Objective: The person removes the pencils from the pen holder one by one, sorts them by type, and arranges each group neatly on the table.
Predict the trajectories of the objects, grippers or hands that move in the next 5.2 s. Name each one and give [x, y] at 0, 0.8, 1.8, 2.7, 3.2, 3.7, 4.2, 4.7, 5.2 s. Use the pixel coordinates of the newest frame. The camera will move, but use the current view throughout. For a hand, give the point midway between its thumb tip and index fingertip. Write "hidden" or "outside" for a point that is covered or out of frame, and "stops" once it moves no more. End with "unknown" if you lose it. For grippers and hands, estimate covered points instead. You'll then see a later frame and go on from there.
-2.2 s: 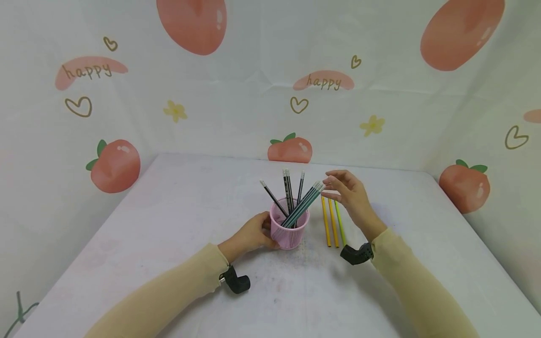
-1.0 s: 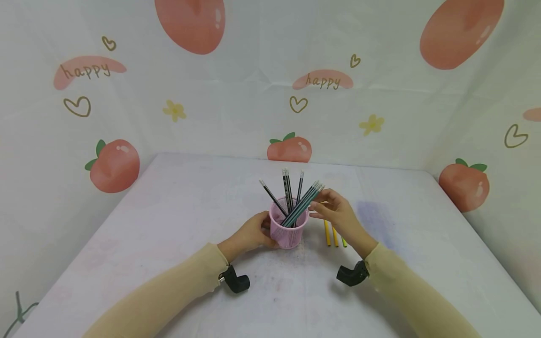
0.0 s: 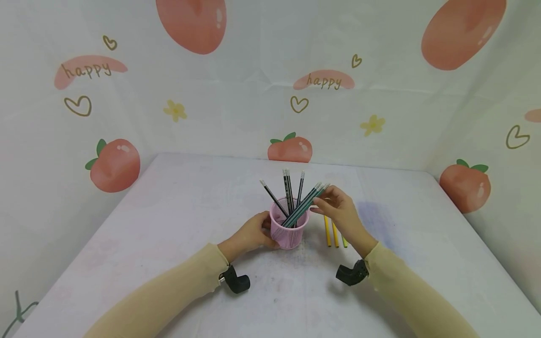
teal pencil: [304, 205] [326, 187] [353, 178] [355, 194] [352, 203] [348, 213] [346, 218] stops
right hand: [314, 200] [335, 179] [366, 156] [359, 170] [352, 180] [345, 190] [341, 198] stops

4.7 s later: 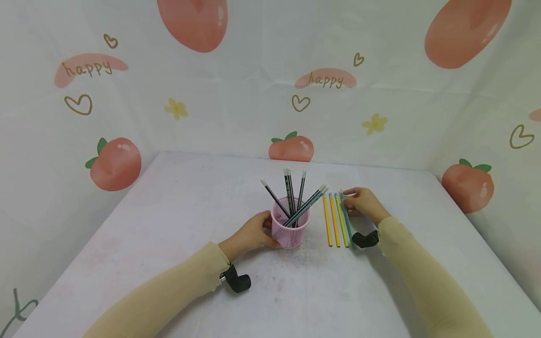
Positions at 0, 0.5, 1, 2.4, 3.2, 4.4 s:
right hand: [342, 198] [342, 199] [342, 199] [342, 200] [343, 198] [340, 172]

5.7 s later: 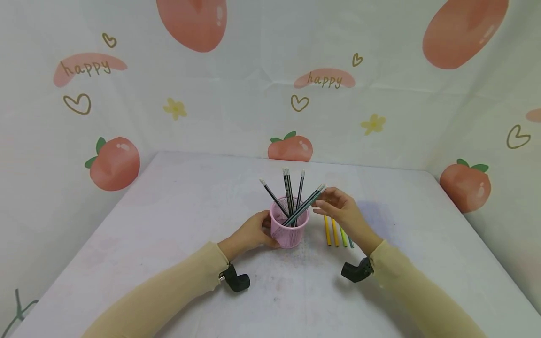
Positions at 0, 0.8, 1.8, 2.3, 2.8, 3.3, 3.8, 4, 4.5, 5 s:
teal pencil: [303, 205] [304, 205] [326, 192] [342, 184] [357, 179] [357, 187] [359, 198] [358, 202] [358, 211] [355, 218]
right hand: [317, 201] [313, 204] [336, 185] [359, 169] [371, 157] [365, 163] [358, 174] [357, 177] [354, 187] [349, 197]

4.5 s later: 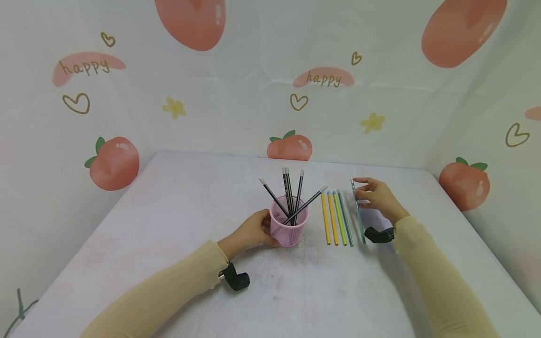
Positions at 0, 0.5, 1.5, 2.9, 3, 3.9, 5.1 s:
teal pencil: [358, 210] [354, 217] stops
right hand: [353, 186] [348, 196] [347, 198] [347, 198] [347, 198] [348, 187] [324, 179]

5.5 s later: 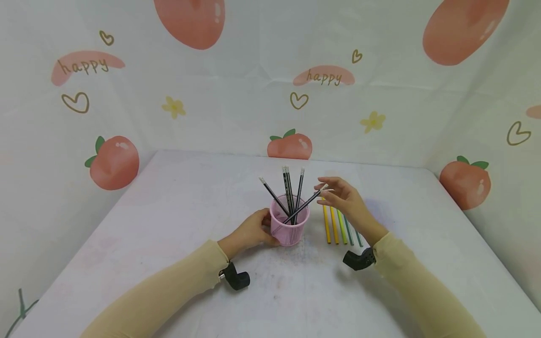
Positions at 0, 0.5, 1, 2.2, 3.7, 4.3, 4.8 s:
black pencil: [305, 205] [305, 205] [305, 205] [311, 197] [361, 175] [363, 187] [362, 197]
right hand: [318, 187] [314, 196] [309, 201] [318, 190] [370, 157] [367, 164] [363, 174]

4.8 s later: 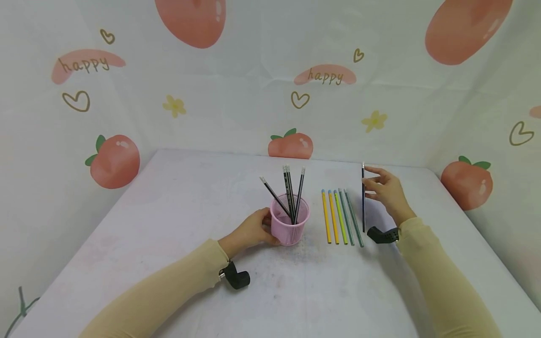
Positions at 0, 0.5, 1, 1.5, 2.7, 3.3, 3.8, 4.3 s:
black pencil: [363, 197] [361, 212] [359, 215] stops
right hand: [364, 174] [357, 190] [355, 196] [353, 198] [354, 197] [343, 183] [323, 179] [307, 184]

